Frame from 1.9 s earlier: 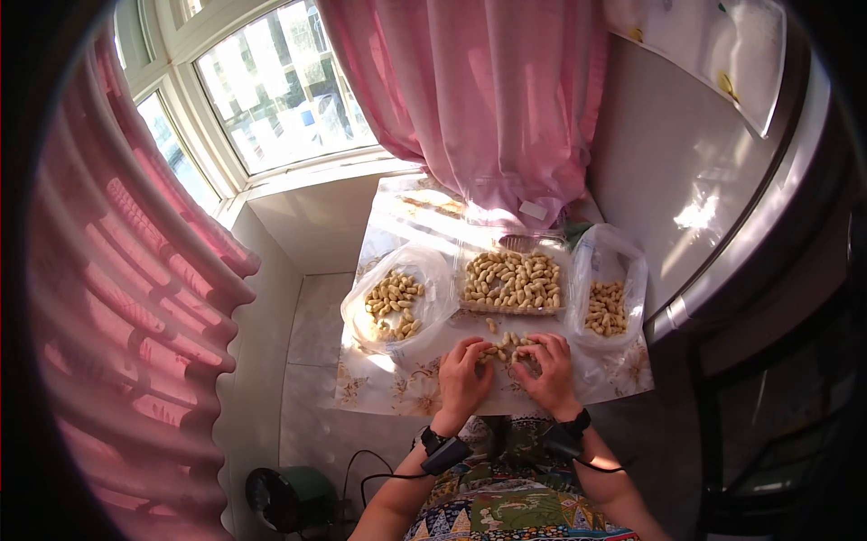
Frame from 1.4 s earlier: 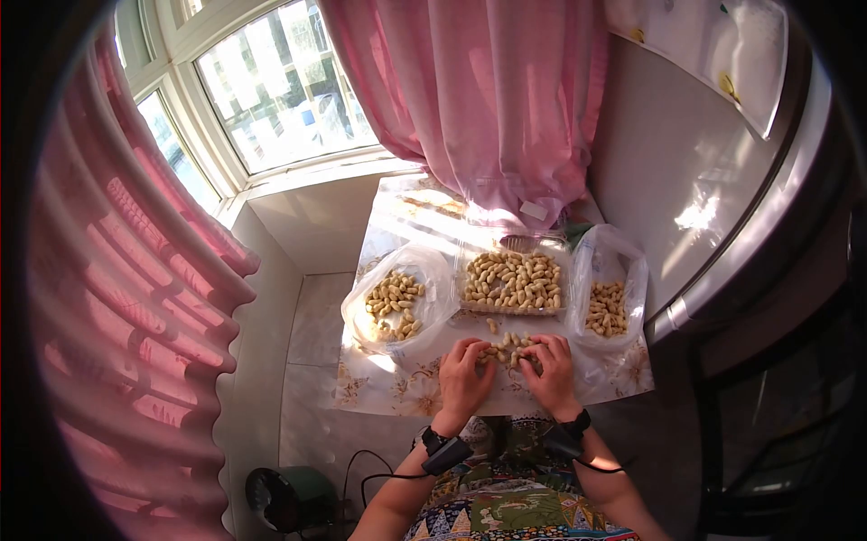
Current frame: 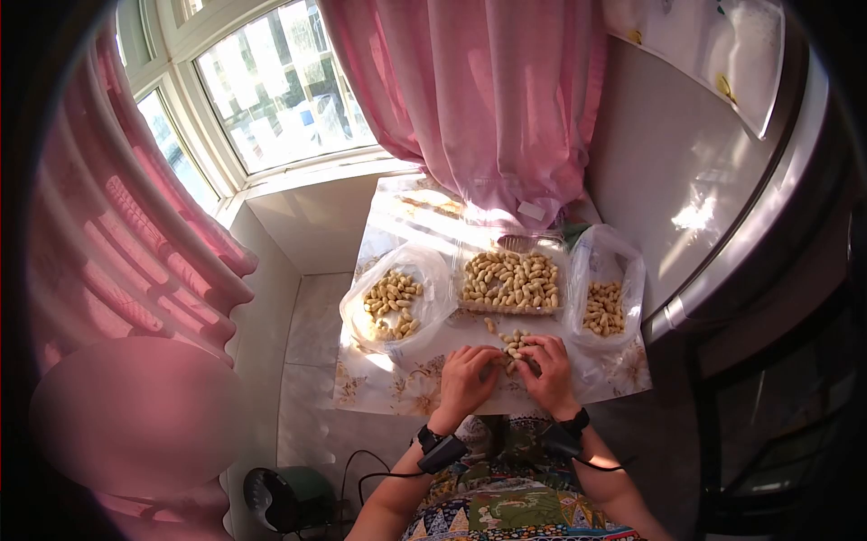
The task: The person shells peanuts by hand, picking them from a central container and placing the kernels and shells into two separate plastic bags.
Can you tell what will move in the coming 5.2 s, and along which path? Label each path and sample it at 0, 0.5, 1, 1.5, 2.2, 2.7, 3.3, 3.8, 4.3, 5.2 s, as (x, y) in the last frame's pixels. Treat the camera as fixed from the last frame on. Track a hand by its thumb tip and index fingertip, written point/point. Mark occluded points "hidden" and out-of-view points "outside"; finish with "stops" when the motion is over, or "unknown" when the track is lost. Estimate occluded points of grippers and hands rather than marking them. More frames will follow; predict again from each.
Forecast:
peanut in shell: (513, 353) (515, 351) (549, 304) hidden hidden hidden hidden hidden hidden hidden
peanut in shell: hidden hidden hidden hidden hidden hidden (498, 351) (497, 351) (517, 347) (548, 324)
right hand: (519, 363)/(522, 352) (518, 362)/(525, 354) (543, 312)/(549, 302) (515, 352)/(514, 339) (525, 342)/(529, 331) (523, 344)/(525, 333) (502, 363)/(502, 344) (508, 357)/(507, 347) (514, 354)/(514, 336) (555, 327)/(556, 320)

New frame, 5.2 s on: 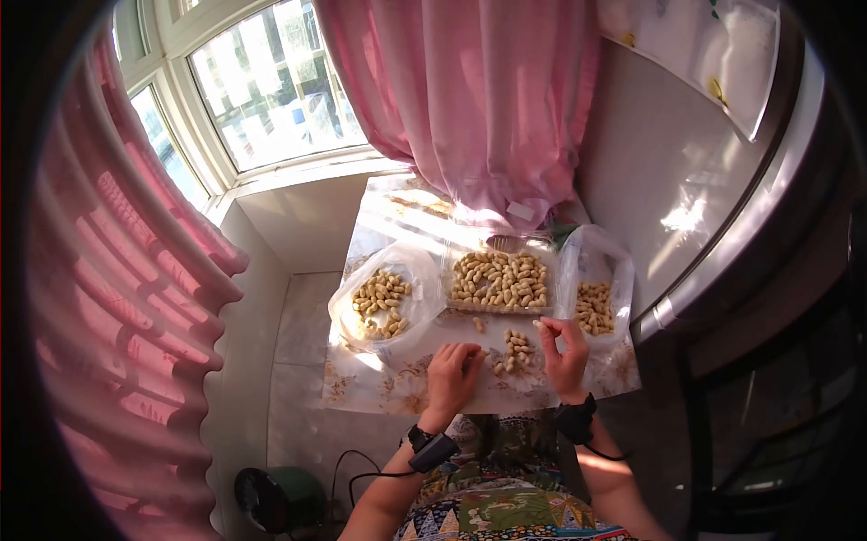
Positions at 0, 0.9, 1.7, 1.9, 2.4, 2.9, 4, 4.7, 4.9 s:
right hand: (543, 327)/(545, 320) (500, 375)/(498, 362) (502, 370)/(506, 361) (502, 371)/(506, 362) unknown

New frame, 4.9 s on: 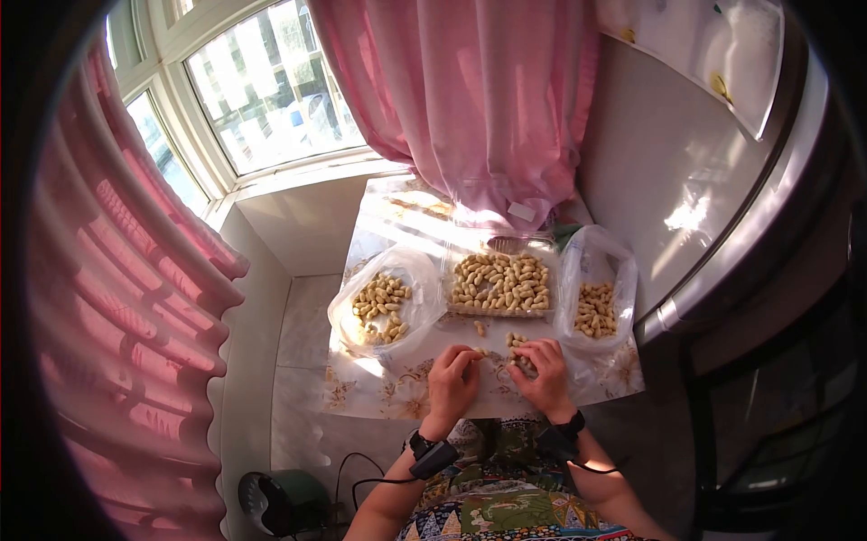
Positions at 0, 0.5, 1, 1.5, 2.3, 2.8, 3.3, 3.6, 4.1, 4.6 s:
peanut in shell: hidden hidden hidden hidden hidden (510, 368) (506, 368) (506, 366) (508, 363) (540, 311)
right hand: (510, 367)/(517, 352) (511, 367)/(518, 353) (514, 368)/(520, 360) (507, 376)/(521, 372) (508, 375)/(521, 372) (509, 374)/(521, 370) (507, 374)/(518, 366) (508, 374)/(517, 367) (510, 373)/(518, 366) (542, 318)/(548, 314)

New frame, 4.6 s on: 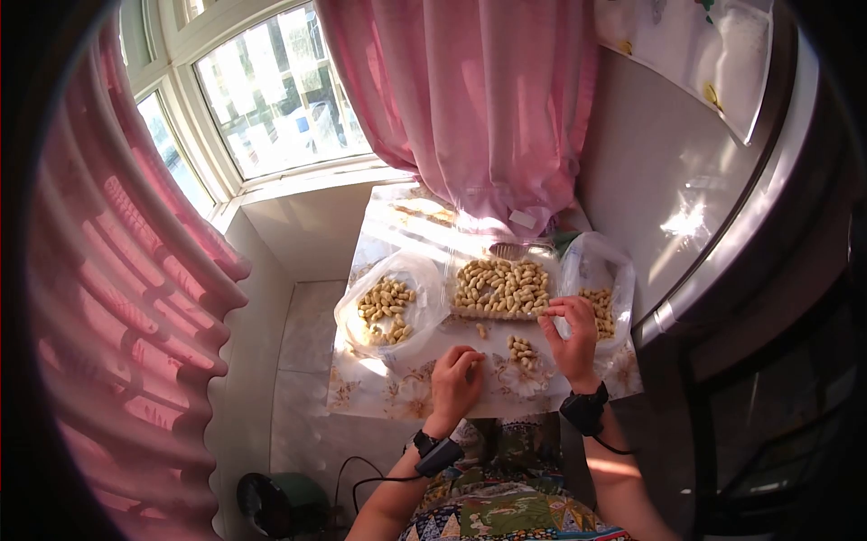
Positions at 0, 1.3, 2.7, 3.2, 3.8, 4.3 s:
right hand: (542, 319)/(548, 315) (536, 340)/(538, 330) (512, 360)/(516, 345) (511, 362)/(516, 338) (513, 362)/(518, 346) (531, 352)/(532, 340)

